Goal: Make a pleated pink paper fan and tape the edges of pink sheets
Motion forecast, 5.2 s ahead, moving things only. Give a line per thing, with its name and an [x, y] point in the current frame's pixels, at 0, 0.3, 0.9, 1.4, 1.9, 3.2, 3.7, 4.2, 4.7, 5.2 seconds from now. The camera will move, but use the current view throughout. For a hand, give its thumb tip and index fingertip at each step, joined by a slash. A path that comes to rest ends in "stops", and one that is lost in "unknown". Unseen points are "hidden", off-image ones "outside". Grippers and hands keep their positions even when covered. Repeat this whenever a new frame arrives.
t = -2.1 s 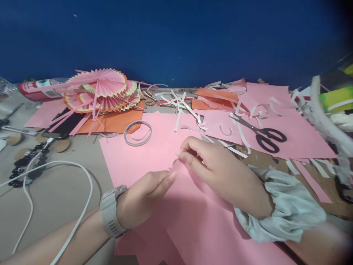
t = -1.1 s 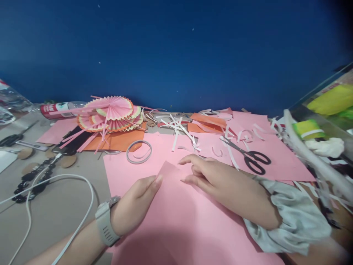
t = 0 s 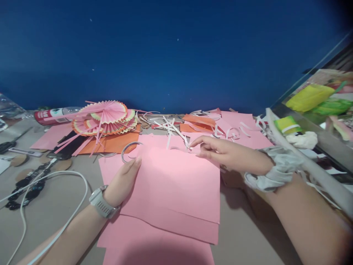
pink paper sheet: [174, 185] [177, 186] [200, 218] [204, 215] [189, 215] [189, 202] [189, 207] [184, 193] [182, 191] [184, 189]
left hand: [144, 160]/[149, 163] [147, 162]/[153, 170] [160, 180]/[164, 181] [163, 183]/[164, 185] [154, 170]/[152, 179] [152, 169]/[152, 177] [155, 172]/[154, 176] [150, 166]/[147, 170] stops
right hand: [197, 152]/[191, 149] [206, 135]/[204, 136] [170, 178]/[172, 185] [175, 176]/[177, 182] [179, 170]/[182, 177] [224, 141]/[225, 146] [178, 166]/[178, 174] [199, 154]/[203, 160] [193, 156]/[195, 161] [204, 149]/[206, 154]

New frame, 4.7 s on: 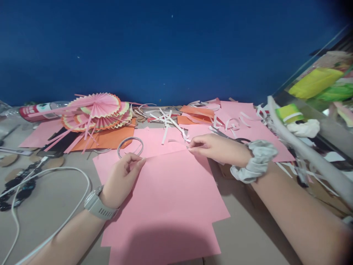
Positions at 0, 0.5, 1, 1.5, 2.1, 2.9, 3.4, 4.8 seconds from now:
pink paper sheet: [179, 185] [181, 183] [179, 186] [179, 206] [199, 212] [192, 201] [195, 203] [194, 208]
left hand: [144, 160]/[142, 163] [145, 161]/[142, 165] [145, 162]/[143, 155] [152, 173]/[159, 169] [140, 162]/[146, 158] [156, 173]/[156, 181] [157, 175]/[158, 182] [157, 176]/[151, 185]
right hand: [190, 149]/[192, 154] [202, 141]/[204, 146] [187, 151]/[187, 157] [192, 170]/[183, 172] [234, 173]/[220, 172] [193, 162]/[190, 166] [215, 158]/[210, 159] [246, 150]/[246, 161]

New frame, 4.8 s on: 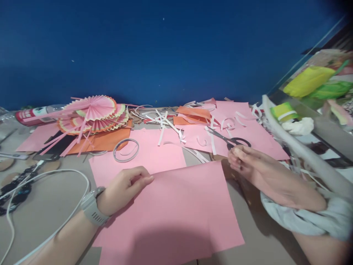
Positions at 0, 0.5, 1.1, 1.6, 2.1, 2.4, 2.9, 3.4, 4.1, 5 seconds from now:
pink paper sheet: [188, 208] [190, 212] [165, 192] [180, 192] [172, 172] [179, 172] [179, 172] [180, 171] [189, 222] [166, 217]
left hand: [151, 178]/[146, 186] [153, 180]/[146, 189] [146, 171]/[147, 162] [140, 180]/[151, 175] unknown
right hand: [237, 150]/[238, 160] [225, 157]/[228, 165] [192, 195]/[181, 191] [222, 173]/[215, 164] [208, 168]/[222, 134] [213, 162]/[228, 130] [213, 176]/[208, 154] [226, 168]/[221, 164] [201, 172]/[195, 161] [145, 170]/[150, 178]

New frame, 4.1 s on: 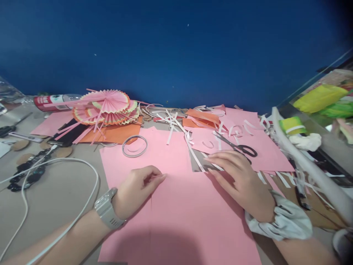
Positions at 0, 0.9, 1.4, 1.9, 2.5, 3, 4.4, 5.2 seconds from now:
pink paper sheet: [196, 217] [175, 210] [180, 218] [181, 217] [184, 221] [196, 223] [192, 206] [199, 176]
left hand: [164, 176]/[161, 182] [150, 161]/[147, 171] [150, 159]/[146, 170] [151, 159]/[147, 169] [160, 177]/[164, 161] [160, 183]/[167, 185] [152, 164]/[155, 153] [156, 169]/[147, 177]
right hand: [210, 172]/[205, 162] [156, 164]/[161, 172] [193, 177]/[198, 184] [231, 183]/[235, 194] [214, 187]/[207, 189] [219, 177]/[210, 182] [228, 168]/[222, 168] [257, 171]/[227, 170]

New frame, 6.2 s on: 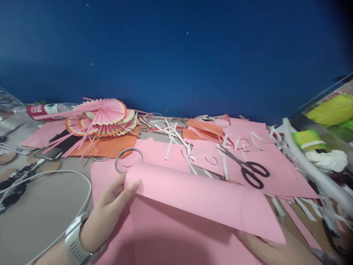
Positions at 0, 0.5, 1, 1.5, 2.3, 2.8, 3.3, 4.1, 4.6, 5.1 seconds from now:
pink paper sheet: [196, 206] [188, 192] [183, 240] [185, 248] [174, 210] [204, 225] [231, 236] [202, 247] [156, 258] outside
left hand: [135, 183]/[141, 181] [149, 195]/[151, 187] [151, 209]/[149, 216] [155, 199]/[152, 207] [137, 171]/[142, 171] [160, 238]/[166, 199] outside/[131, 199] [138, 218]/[147, 200] [157, 205]/[153, 194] [172, 220]/[179, 231]

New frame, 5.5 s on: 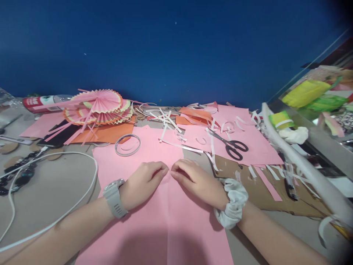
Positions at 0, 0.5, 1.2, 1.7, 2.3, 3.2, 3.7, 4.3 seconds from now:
pink paper sheet: [167, 221] [167, 213] [167, 212] [171, 212] [172, 210] [180, 194] [180, 201] [181, 200]
left hand: [166, 168]/[171, 176] [167, 170]/[168, 179] [159, 160]/[149, 172] [158, 162]/[146, 172] [156, 160]/[145, 172] [167, 188]/[168, 156] [167, 190]/[166, 156] unknown
right hand: [173, 171]/[174, 177] [172, 172]/[173, 177] [182, 166]/[193, 175] [189, 167]/[197, 174] [190, 165]/[198, 175] [207, 155]/[221, 163] [207, 157]/[224, 163] [210, 159]/[224, 164]

